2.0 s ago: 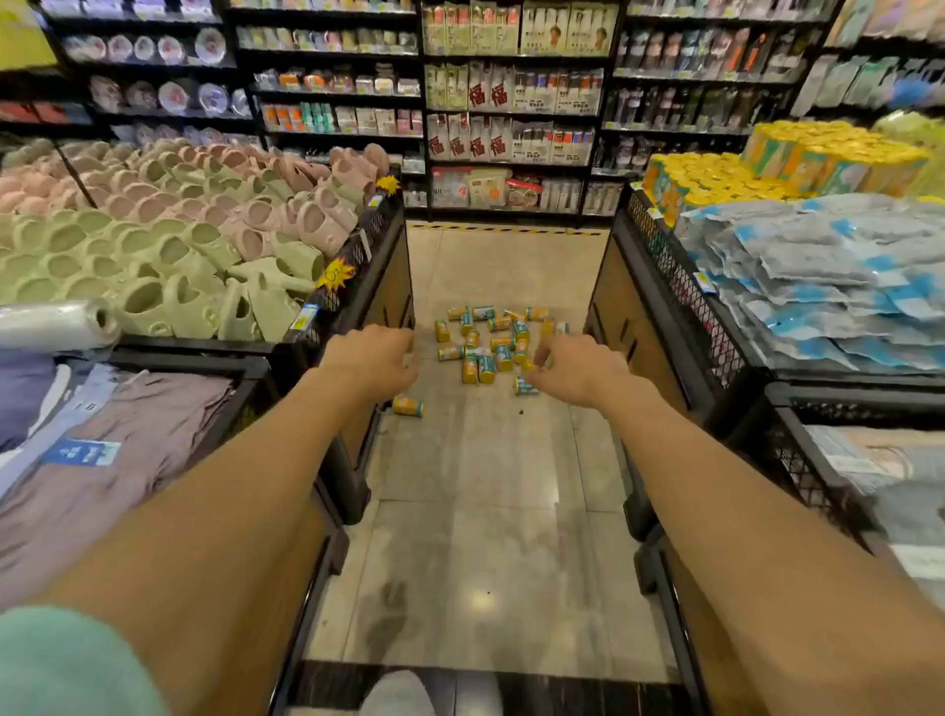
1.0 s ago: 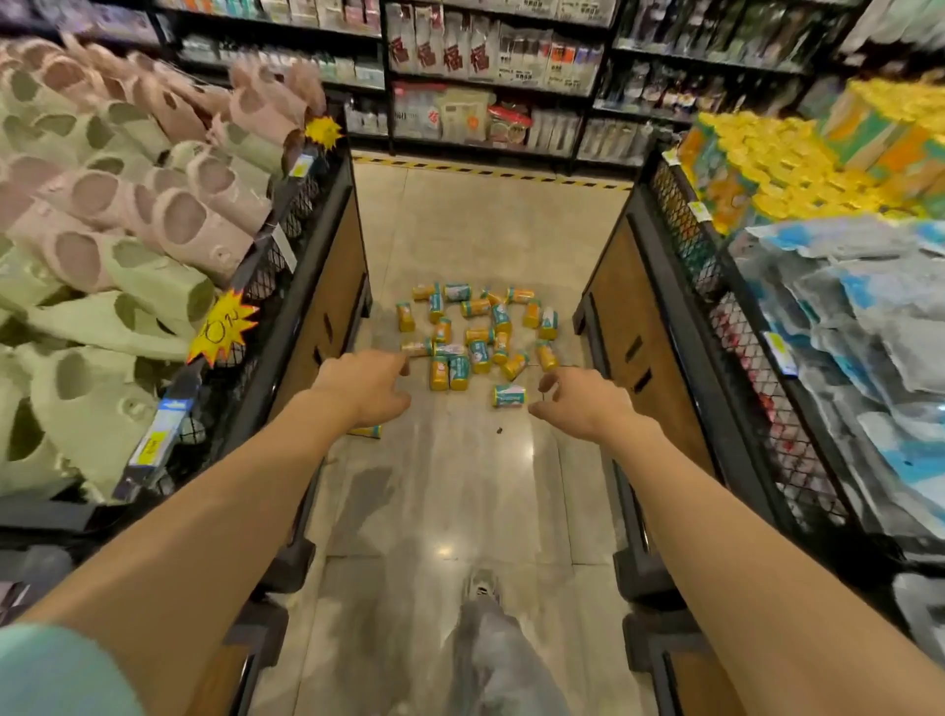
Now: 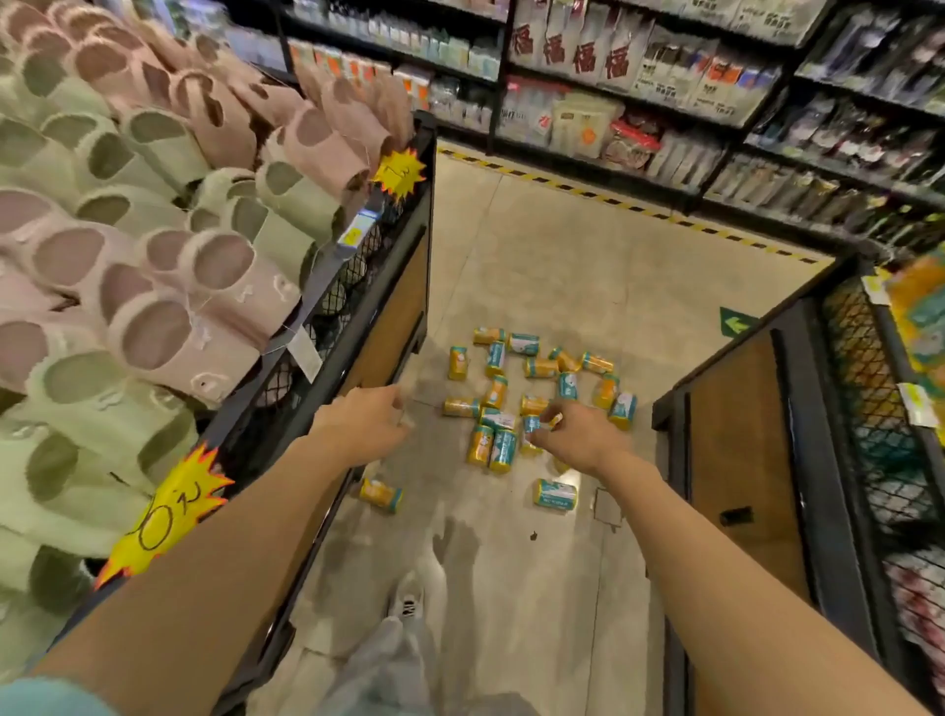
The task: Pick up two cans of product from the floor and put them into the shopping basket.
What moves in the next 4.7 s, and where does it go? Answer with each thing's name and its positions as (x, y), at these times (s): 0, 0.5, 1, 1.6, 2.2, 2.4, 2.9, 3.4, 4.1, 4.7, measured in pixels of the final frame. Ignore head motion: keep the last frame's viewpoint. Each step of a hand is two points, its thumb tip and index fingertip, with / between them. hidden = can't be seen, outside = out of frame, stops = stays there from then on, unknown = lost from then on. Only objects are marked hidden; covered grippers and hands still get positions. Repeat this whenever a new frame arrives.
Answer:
orange can with teal band: (380, 495) (380, 495) (380, 495) (380, 495) (383, 493) (381, 489) (396, 475) (442, 353) (575, 133) (765, 184)
orange can with teal band: (480, 444) (480, 444) (480, 444) (480, 444) (477, 445) (472, 444) (476, 439) (529, 335) (701, 156) (912, 320)
left hand: (412, 425)/(403, 408) (407, 382)/(392, 381) (414, 407)/(403, 411) (388, 466)/(383, 478) (392, 470)/(377, 485) (393, 468)/(374, 485) (411, 464)/(397, 466) (466, 339)/(442, 335) (619, 109)/(582, 101) (862, 176)/(838, 152)
right hand: (526, 432)/(541, 422) (500, 377)/(515, 369) (496, 380)/(509, 373) (473, 429)/(480, 431) (460, 436)/(481, 439) (454, 438)/(481, 434) (458, 435)/(477, 432) (506, 326)/(530, 326) (673, 128)/(698, 130) (885, 228)/outside

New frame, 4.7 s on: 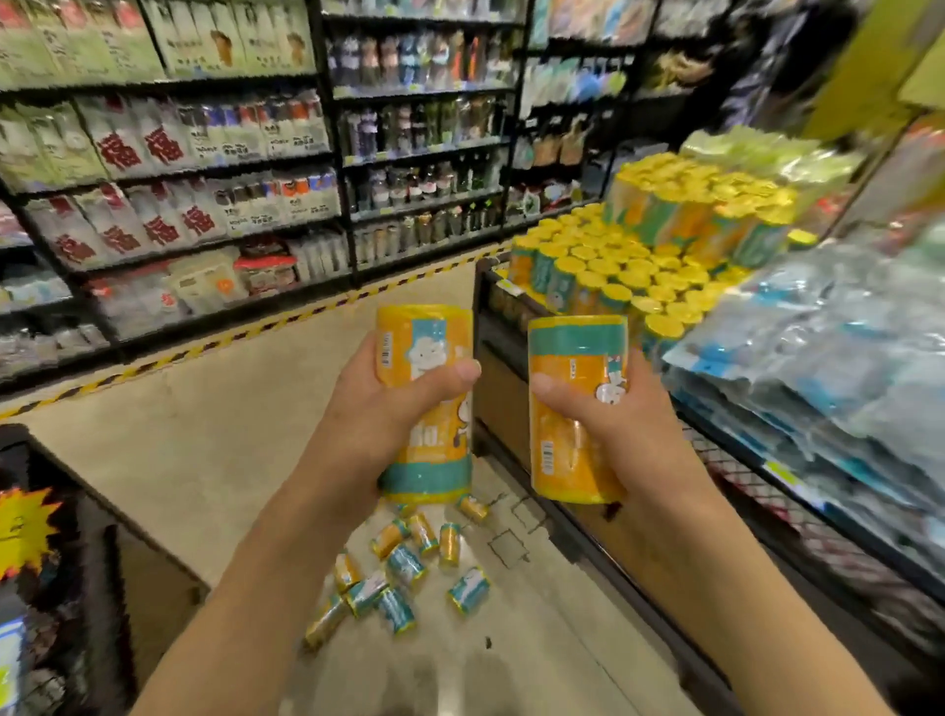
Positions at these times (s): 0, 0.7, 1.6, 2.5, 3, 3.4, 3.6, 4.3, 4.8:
orange can with teal band: (425, 403) outside hidden hidden hidden hidden hidden outside outside
orange can with teal band: (577, 409) hidden hidden hidden hidden hidden hidden outside outside

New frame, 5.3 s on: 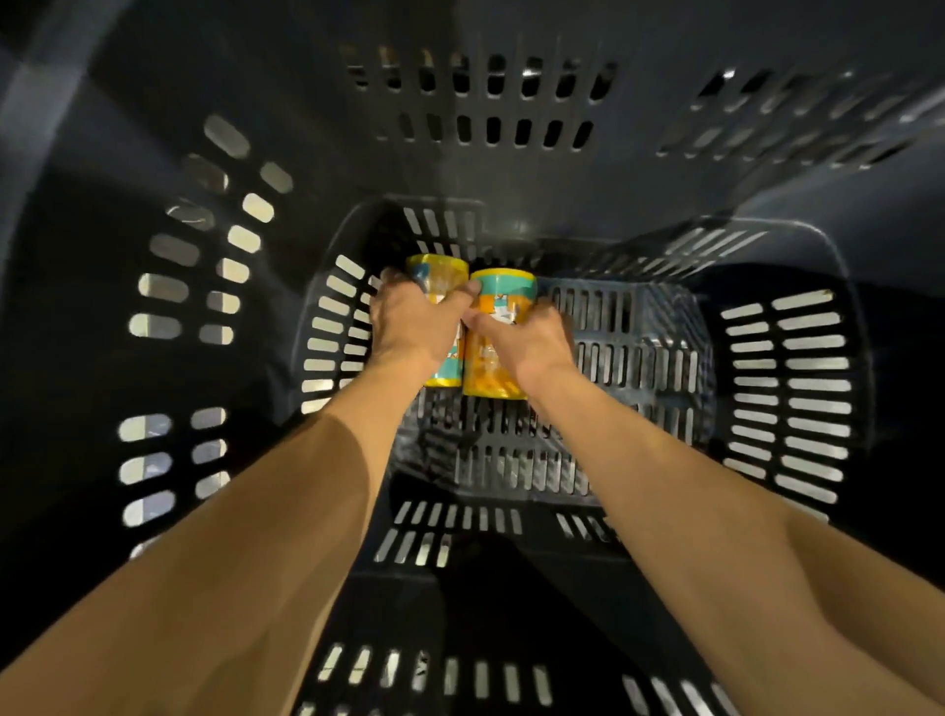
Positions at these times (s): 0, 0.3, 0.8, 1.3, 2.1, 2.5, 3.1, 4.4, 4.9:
orange can with teal band: (440, 320) (442, 314) (431, 300) (424, 300) (403, 308) (403, 308) (403, 308) hidden hidden
orange can with teal band: (499, 334) (512, 327) (497, 304) (488, 304) (468, 306) (468, 306) (468, 306) hidden hidden
left hand: (473, 277)/(416, 280) (464, 343)/(407, 337) (451, 322)/(426, 316) (446, 315)/(420, 321) (405, 313)/(359, 316) (294, 327)/(238, 287) unknown
right hand: (454, 303)/(502, 314) (472, 335)/(524, 331) (462, 324)/(495, 324) (456, 325)/(477, 316) (417, 317)/(451, 324) (429, 313)/(522, 276) unknown

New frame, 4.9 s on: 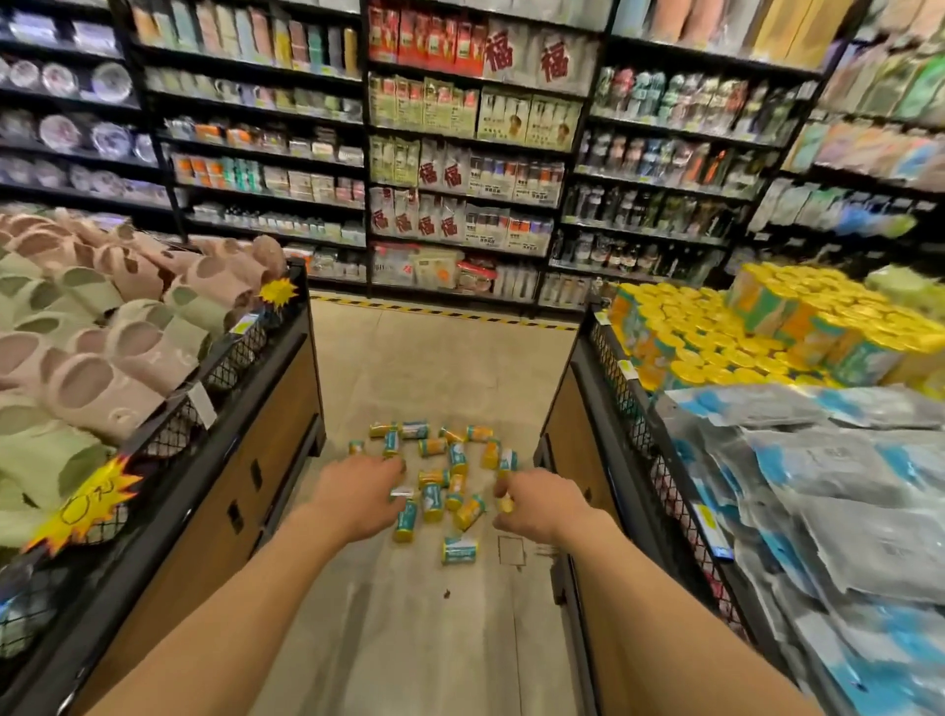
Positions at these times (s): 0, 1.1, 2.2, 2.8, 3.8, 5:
teal can with yellow ends: (405, 520) (405, 520) (407, 518) (420, 506) (456, 355) (617, 371)
teal can with yellow ends: (461, 551) (461, 551) (458, 553) (451, 511) (493, 372) (657, 428)
left hand: (406, 493)/(397, 470) (435, 378)/(424, 375) (421, 518)/(400, 517) (426, 506)/(425, 501) (454, 338)/(464, 358) (636, 362)/(651, 385)
right hand: (492, 516)/(497, 490) (481, 390)/(483, 382) (448, 560)/(448, 539) (443, 503)/(443, 501) (500, 348)/(485, 361) (664, 374)/(667, 388)

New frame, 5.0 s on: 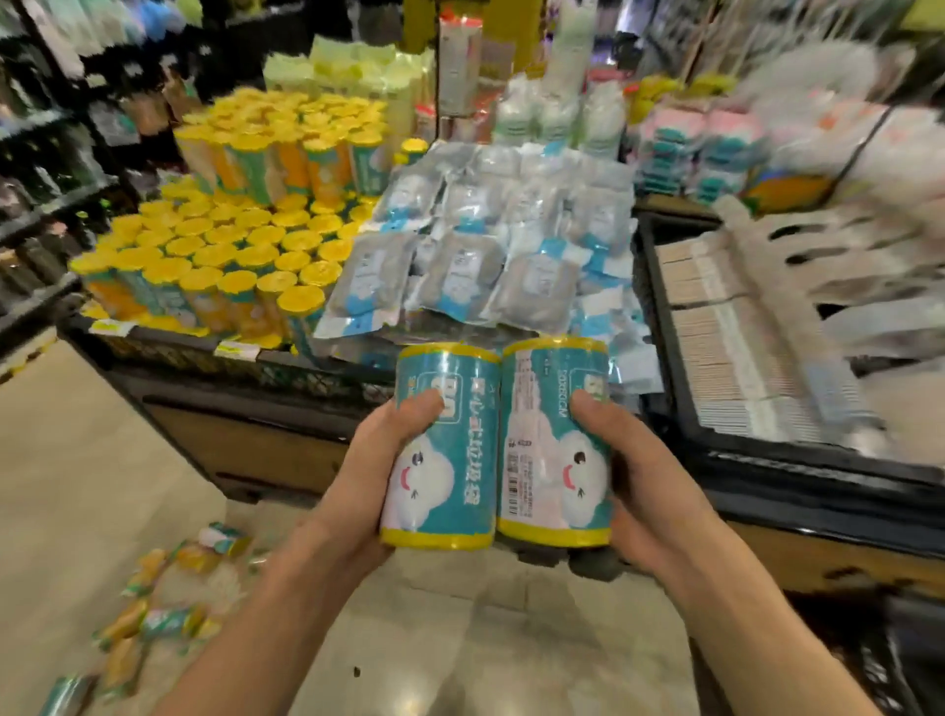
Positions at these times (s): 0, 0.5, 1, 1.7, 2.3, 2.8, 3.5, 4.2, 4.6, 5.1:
teal can with yellow ends: (443, 446) outside outside outside outside outside outside outside outside (936, 695)
teal can with yellow ends: (555, 443) outside outside outside outside outside outside outside outside outside
left hand: (436, 407)/(480, 408) outside outside outside outside outside outside outside outside/(943, 674) outside/(913, 676)
right hand: (567, 412)/(517, 399) outside outside outside outside outside outside outside outside (944, 681)/outside

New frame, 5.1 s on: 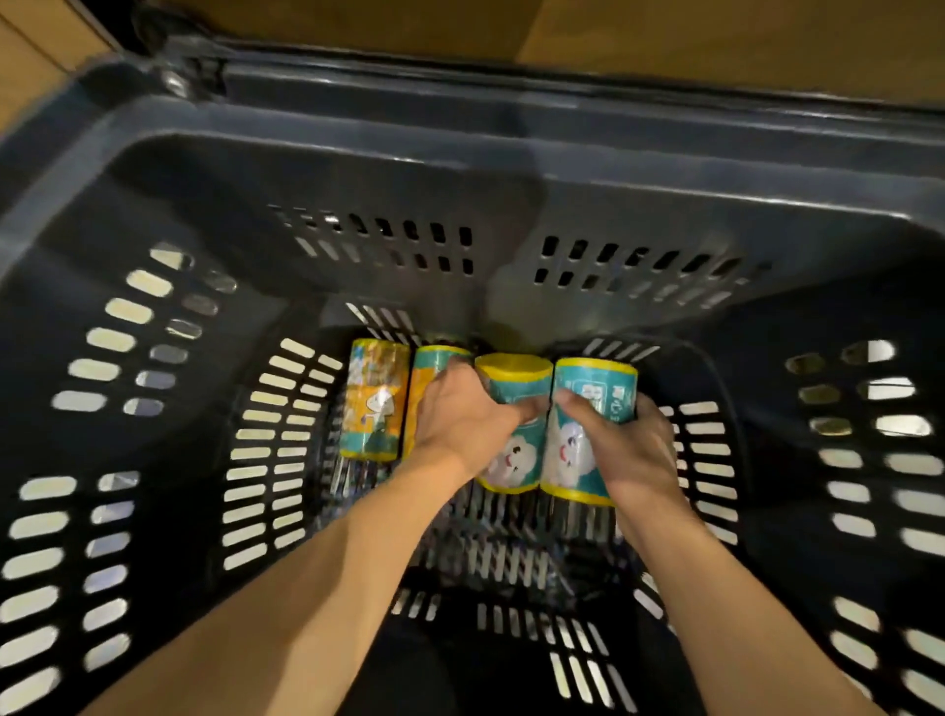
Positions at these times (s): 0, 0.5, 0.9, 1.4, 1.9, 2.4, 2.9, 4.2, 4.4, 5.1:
teal can with yellow ends: (589, 430) (606, 433) (581, 431) (571, 430) (570, 455) (570, 455) hidden hidden hidden hidden
left hand: (553, 398)/(492, 385) (512, 384)/(458, 355) (460, 391)/(438, 366) (402, 401)/(395, 374) (55, 388)/(108, 325) unknown
right hand: (559, 391)/(586, 395) (574, 397)/(598, 401) (550, 399)/(580, 400) (538, 373)/(577, 389) (475, 380)/(487, 334) unknown

